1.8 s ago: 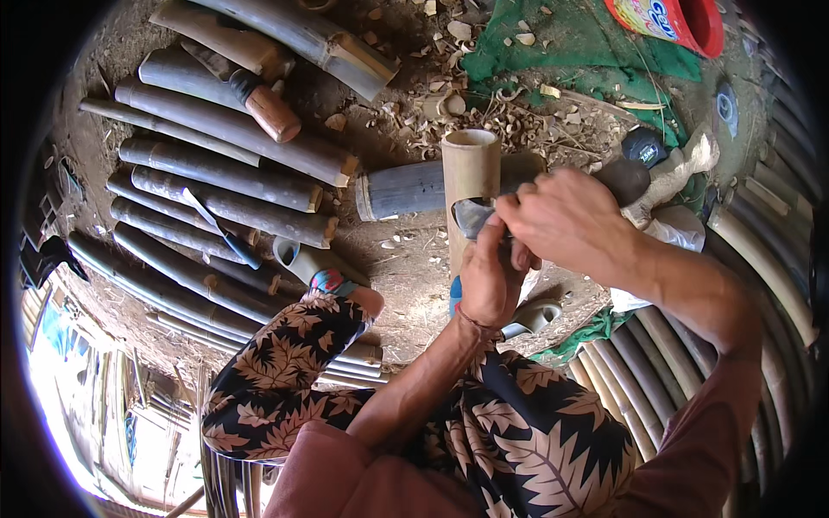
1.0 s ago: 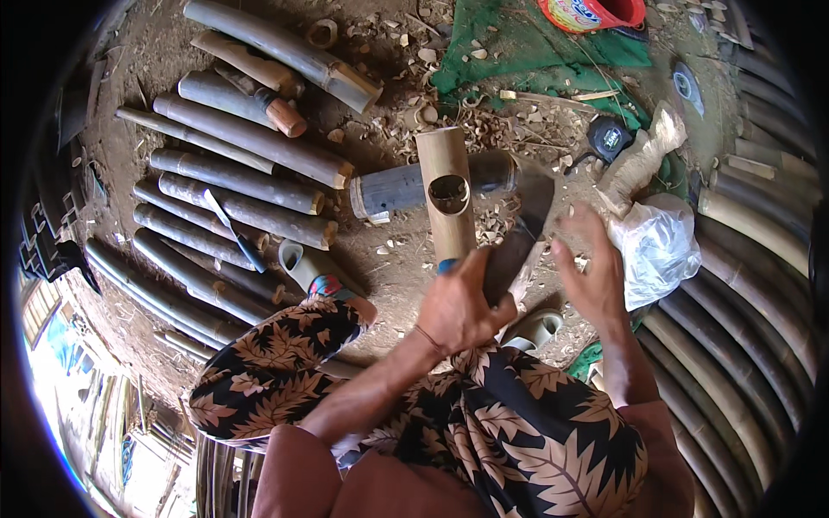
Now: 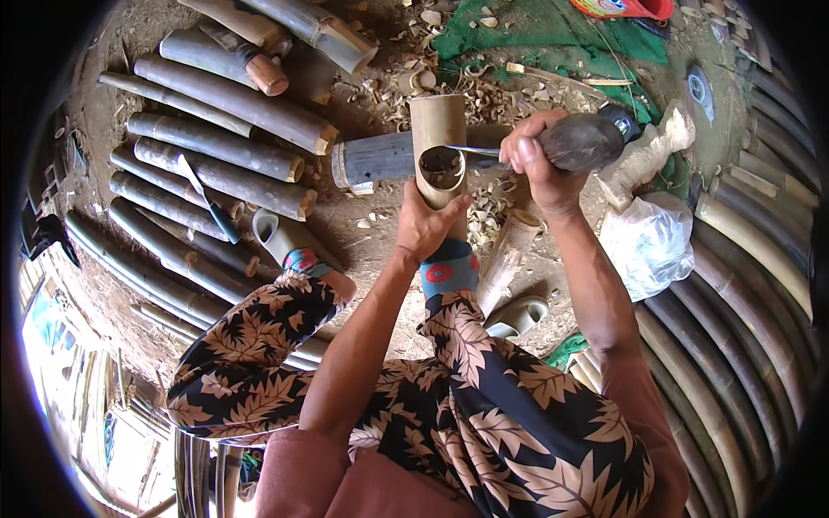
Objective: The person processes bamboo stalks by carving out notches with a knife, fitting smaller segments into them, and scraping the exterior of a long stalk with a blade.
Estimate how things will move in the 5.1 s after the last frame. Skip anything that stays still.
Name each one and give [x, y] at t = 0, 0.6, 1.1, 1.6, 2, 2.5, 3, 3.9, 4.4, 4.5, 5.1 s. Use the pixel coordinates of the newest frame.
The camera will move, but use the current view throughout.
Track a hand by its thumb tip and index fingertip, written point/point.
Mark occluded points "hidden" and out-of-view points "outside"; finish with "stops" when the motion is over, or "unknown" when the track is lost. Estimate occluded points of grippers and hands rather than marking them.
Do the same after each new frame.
curved knife with dark handle: [544, 148] [551, 155] [479, 259] [497, 237] [478, 255] [469, 243] [456, 229] [464, 102] [457, 29] [427, 30] [506, 90]
long pale bamboo stalk with holes: [442, 192] [443, 189] [443, 189] [444, 189] [438, 187] [428, 183] [420, 180] [403, 211] stops
short brown bamboo segment: [237, 102] [237, 102] [237, 102] [237, 102] [237, 102] [237, 102] [237, 102] [237, 102] [209, 97] [204, 100] [183, 284]
left hand: [469, 200]/[431, 183] [469, 201]/[442, 176] [462, 207]/[449, 176] [475, 190]/[440, 182] [452, 208]/[442, 180] [456, 195]/[439, 182] [447, 191]/[433, 178] [436, 204]/[411, 198] [313, 121]/[296, 138] [293, 126]/[298, 131] [313, 248]/[331, 168]
right hand: [513, 142]/[524, 129] [550, 121]/[549, 129] [462, 298]/[456, 289] [483, 271]/[481, 268] [471, 297]/[466, 288] [467, 284]/[464, 277] [456, 267]/[454, 262] [461, 109]/[468, 100] [498, 51]/[489, 10] [454, 67]/[466, 18] [417, 336]/[351, 326]

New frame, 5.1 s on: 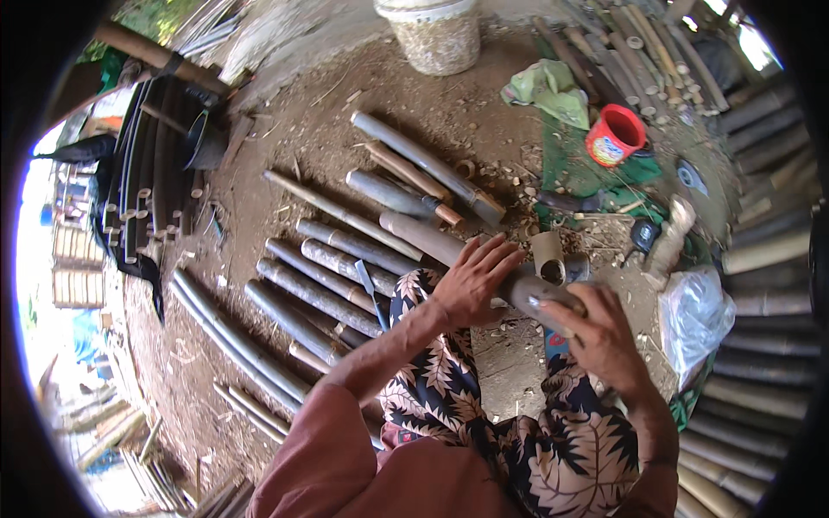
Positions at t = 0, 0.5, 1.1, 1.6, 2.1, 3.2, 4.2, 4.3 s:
long pale bamboo stalk with holes: [551, 268] [556, 284] [574, 384] [627, 384] [625, 369] [585, 325] [576, 332] [579, 336]
short brown bamboo segment: [479, 263] [482, 180] [489, 168] [520, 212] [587, 226] [595, 185] [602, 166] [613, 176]
left hand: [498, 309]/[523, 252] [496, 227]/[488, 139] [527, 209]/[523, 174] [534, 227]/[527, 175] [584, 258]/[584, 196] [588, 157]/[579, 151] [648, 20]/[687, 103] [654, 12]/[700, 99]
right hand: [571, 328]/[548, 303] [544, 385]/[566, 367] [587, 406]/[576, 387] [615, 494]/[610, 426] [623, 494]/[590, 436] [567, 345]/[610, 313] [562, 339]/[570, 314] [562, 339]/[574, 311]

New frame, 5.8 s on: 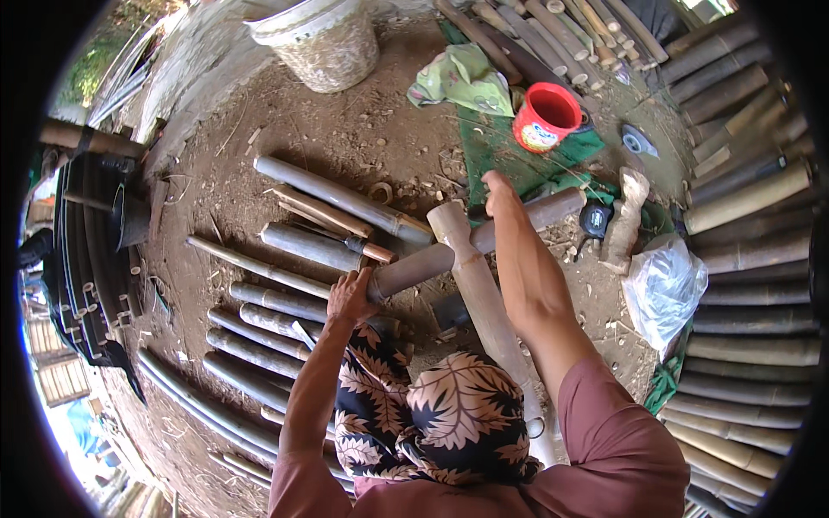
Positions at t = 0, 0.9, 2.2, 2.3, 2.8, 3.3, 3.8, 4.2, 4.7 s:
curved knife with dark handle: hidden [505, 276] [537, 279] [530, 265] [517, 266] [544, 215] [530, 258] [521, 254] [604, 248]
long pale bamboo stalk with holes: [499, 330] [503, 314] [506, 328] [504, 329] [500, 325] stops
left hand: [374, 306]/[370, 272] [393, 300]/[388, 263] stops
right hand: [483, 177]/[488, 185] [497, 257]/[494, 256] [517, 279]/[510, 261] [512, 272]/[505, 257] [508, 279]/[494, 266] [542, 221]/[530, 205] [513, 267]/[504, 257] [509, 266]/[499, 259] [593, 258]/[588, 249]

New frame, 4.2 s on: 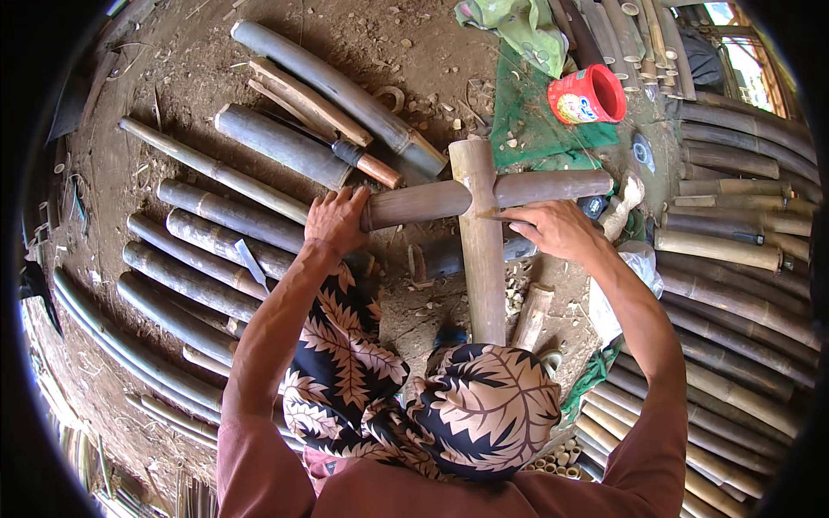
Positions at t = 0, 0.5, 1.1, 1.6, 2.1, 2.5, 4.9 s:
curved knife with dark handle: [531, 218] [602, 235] [554, 260] stops
long pale bamboo stalk with holes: [486, 285] [481, 279] [480, 306] [558, 335] [577, 346] [522, 286] [467, 345]
short brown bamboo segment: [482, 193] [479, 191] [462, 190] [591, 130] [674, 228] [697, 247] [250, 35]
left hand: [361, 235]/[364, 193] [358, 234]/[360, 191] [345, 236]/[343, 193] [730, 356]/[792, 234] [782, 386]/[796, 284] [751, 282]/[752, 190] unknown
right hand: [516, 227]/[504, 216] [589, 241]/[583, 229] [477, 289]/[506, 262] [537, 341]/[563, 286] [558, 333]/[593, 296] [502, 289]/[531, 255] [439, 298]/[475, 272]

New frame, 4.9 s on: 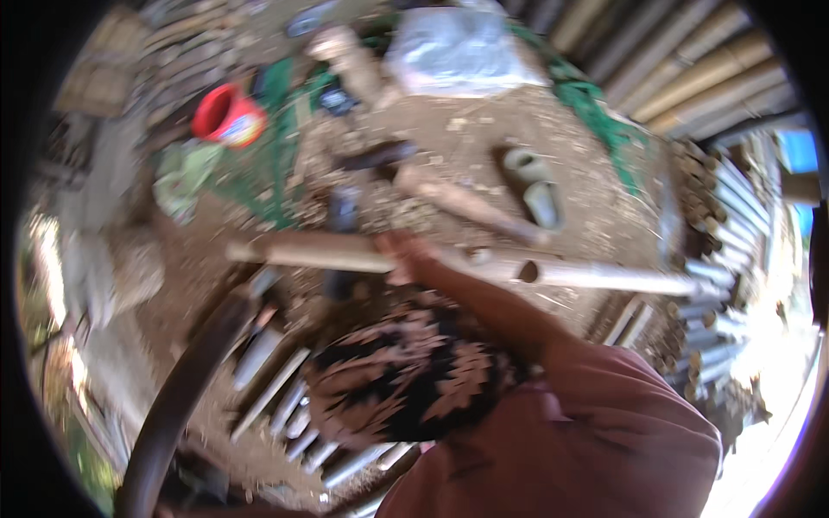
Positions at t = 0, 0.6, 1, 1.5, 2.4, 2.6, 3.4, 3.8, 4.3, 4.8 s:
long pale bamboo stalk with holes: [447, 263] [370, 275] [370, 275] [370, 275] [472, 260] [411, 255] [275, 347] [263, 310] [254, 290] [239, 290]
short brown bamboo segment: [181, 388] [228, 328] [233, 297] [237, 305] [169, 320] [173, 301] [151, 256] [150, 249] [128, 237] [147, 221]
right hand: [386, 280]/[373, 240] [346, 276]/[322, 243] [371, 291]/[308, 288] [299, 336]/[243, 326] [408, 267]/[395, 235] [430, 270]/[414, 216] [475, 362]/[435, 259] [454, 341]/[415, 241] [381, 300]/[343, 219] [405, 271]/[369, 199]

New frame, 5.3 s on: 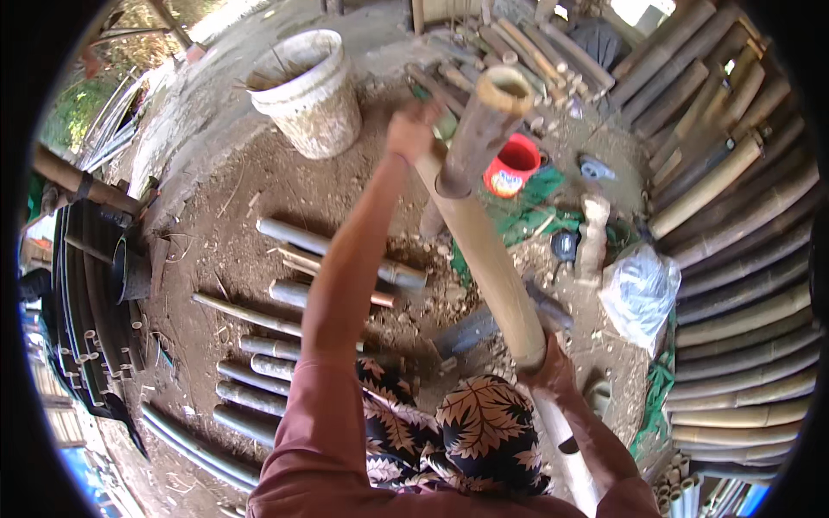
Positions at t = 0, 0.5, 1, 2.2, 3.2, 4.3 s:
curved knife with dark handle: [549, 307] [549, 307] [549, 307] [549, 307] [540, 300] [428, 311]
long pale bamboo stalk with holes: [516, 324] [513, 343] [511, 358] [482, 355] [472, 350] [457, 319]
short brown bamboo segment: [466, 158] [461, 163] [451, 240] [433, 262] stops
left hand: [423, 104]/[425, 100] [518, 131]/[472, 56] [374, 299]/[366, 261] [364, 314]/[356, 285] [363, 319]/[348, 294] [364, 316]/[351, 296]
right hand: [512, 367]/[536, 326] [510, 376]/[522, 328] [517, 348]/[505, 347] [487, 391]/[502, 364] [535, 314]/[540, 301] [427, 310]/[432, 319]

